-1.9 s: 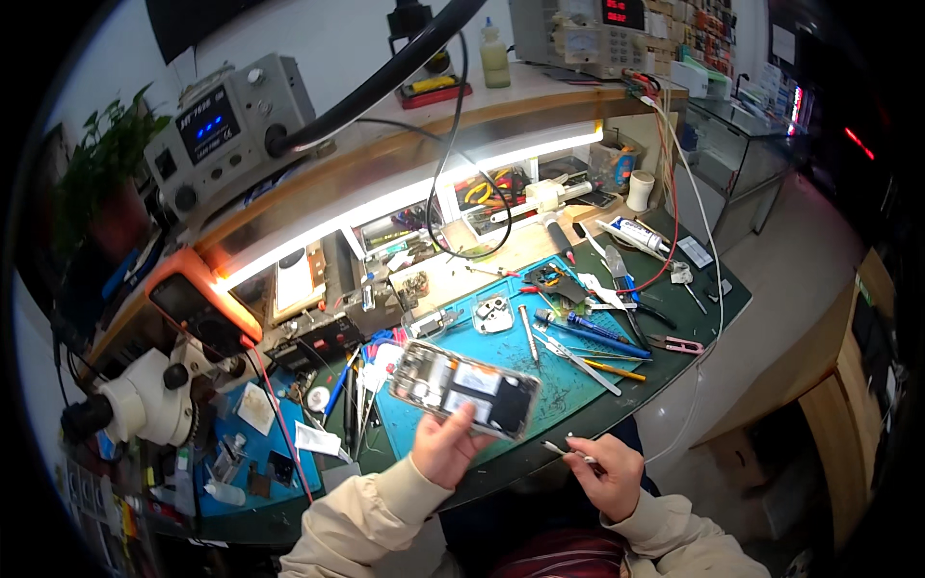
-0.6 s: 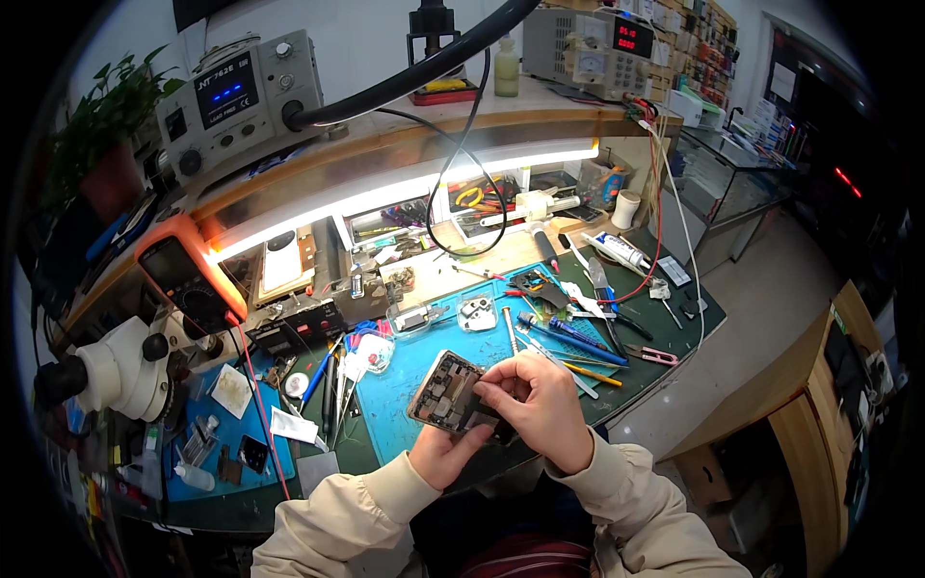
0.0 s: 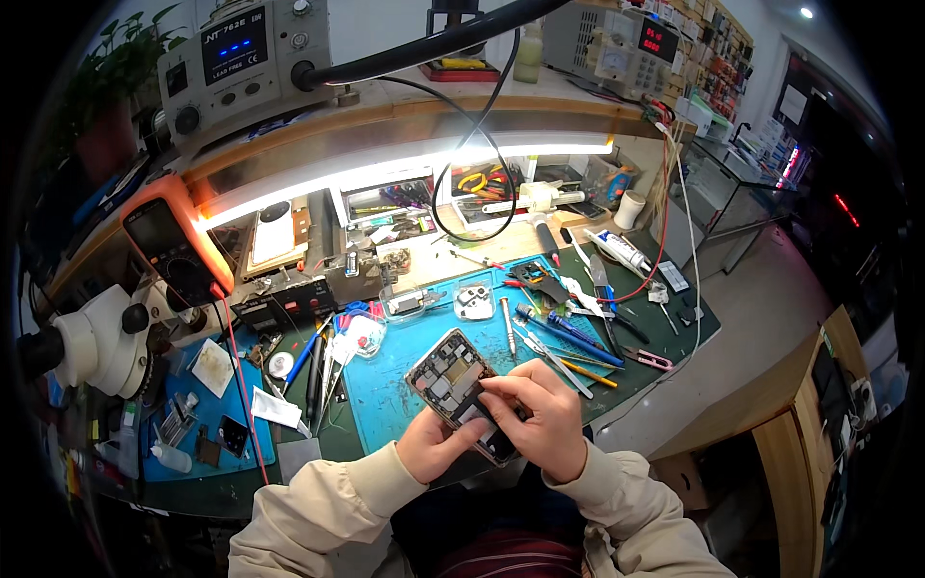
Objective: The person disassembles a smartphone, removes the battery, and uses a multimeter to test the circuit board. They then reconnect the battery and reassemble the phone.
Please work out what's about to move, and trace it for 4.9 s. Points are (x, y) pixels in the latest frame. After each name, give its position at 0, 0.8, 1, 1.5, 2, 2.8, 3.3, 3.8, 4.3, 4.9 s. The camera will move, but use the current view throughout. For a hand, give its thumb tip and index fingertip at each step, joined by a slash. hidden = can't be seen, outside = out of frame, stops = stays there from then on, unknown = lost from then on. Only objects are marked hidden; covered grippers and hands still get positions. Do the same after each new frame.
opened smartphone: (468, 397) (459, 387) (458, 388) (452, 385) (452, 383) (451, 388) (449, 384) (463, 395) (467, 399) (479, 405)
phone circuit board: (451, 374) (441, 378) (440, 379) (434, 374) (434, 373) (431, 380) (428, 377) (439, 370) (446, 376) (452, 380)
left hand: (480, 428)/(488, 396) (478, 425)/(481, 384) (476, 425)/(480, 387) (472, 422)/(474, 383) (472, 423)/(476, 385) (467, 424)/(470, 386) (470, 424)/(471, 385) (467, 424)/(473, 396) (472, 425)/(479, 394) (478, 434)/(487, 410)
right hand: (490, 394)/(491, 380) (471, 386)/(476, 370) (466, 387)/(473, 376) (469, 381)/(472, 369) (470, 385)/(471, 370) (461, 381)/(468, 375) (464, 378)/(472, 374) (484, 400)/(473, 387) (493, 404)/(471, 394) (491, 404)/(483, 397)

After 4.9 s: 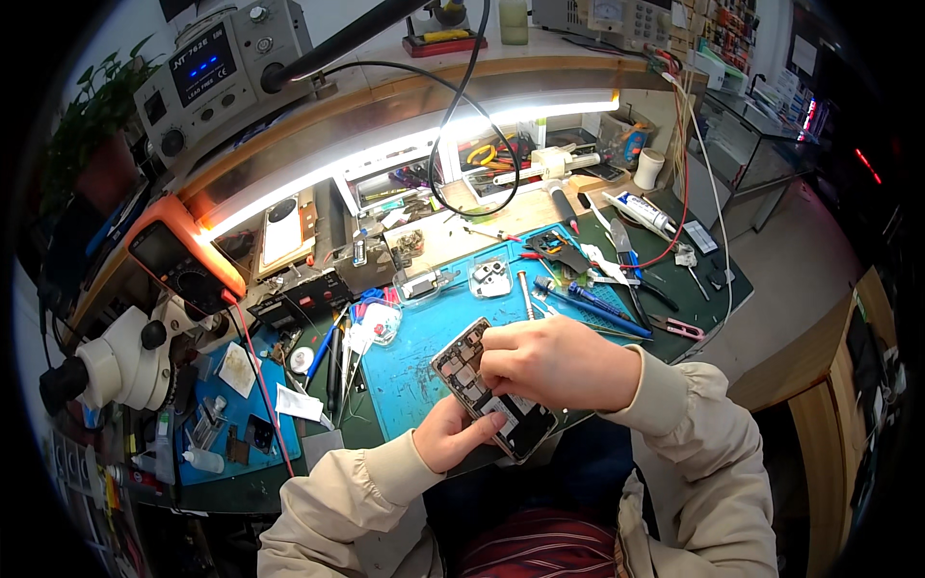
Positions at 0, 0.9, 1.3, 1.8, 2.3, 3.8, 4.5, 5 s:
opened smartphone: (494, 389) (497, 394) (497, 385) (415, 311) hidden (271, 231) stops
phone circuit board: (470, 363) (481, 364) (537, 295) (558, 373) (558, 373) (506, 380) (502, 385) (549, 385)
metal circuit board clamp: (208, 423) (208, 423) (208, 423) (208, 423) (208, 423) (208, 423) (188, 432) (219, 432)
small translucent plastic bottle: (205, 460) (205, 460) (205, 460) (205, 460) (205, 460) (206, 458) (173, 457) (173, 457)
left hand: (499, 418)/(509, 391) (499, 409)/(507, 377) (479, 383)/(496, 369) (396, 332)/(400, 292) (254, 219)/(254, 216) (223, 461)/(174, 442) (225, 433)/(191, 404) (235, 449)/(206, 407)
right hand: (509, 387)/(501, 380) (516, 362)/(510, 355) (567, 295)/(566, 276) (572, 373)/(572, 359) (568, 372)/(568, 358) (532, 397)/(500, 357) (525, 400)/(496, 354) (555, 408)/(542, 349)

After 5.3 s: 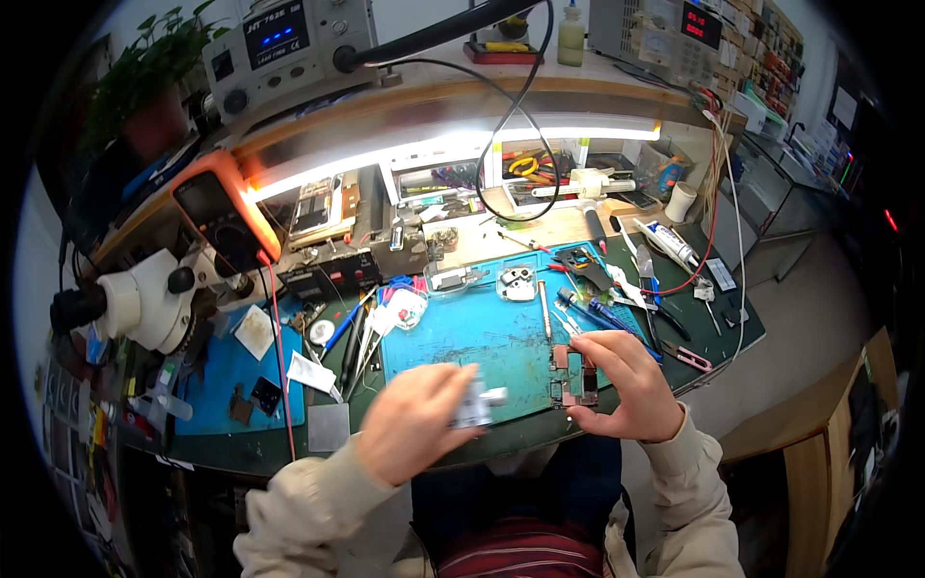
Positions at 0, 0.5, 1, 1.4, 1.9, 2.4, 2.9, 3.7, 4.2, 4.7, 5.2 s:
phone circuit board: (572, 377) (493, 399) stops
metal circuit board clamp: (465, 402) (490, 397) (490, 393) (496, 392) stops
left hand: (474, 430)/(473, 369) (463, 439)/(448, 339) (482, 438)/(466, 347) stops
right hand: (572, 408)/(577, 341) (499, 422)/(486, 367) (507, 430)/(505, 349) (552, 403)/(551, 379) (554, 415)/(556, 373) (549, 412)/(558, 368) (545, 416)/(557, 376) (550, 406)/(552, 380) stops

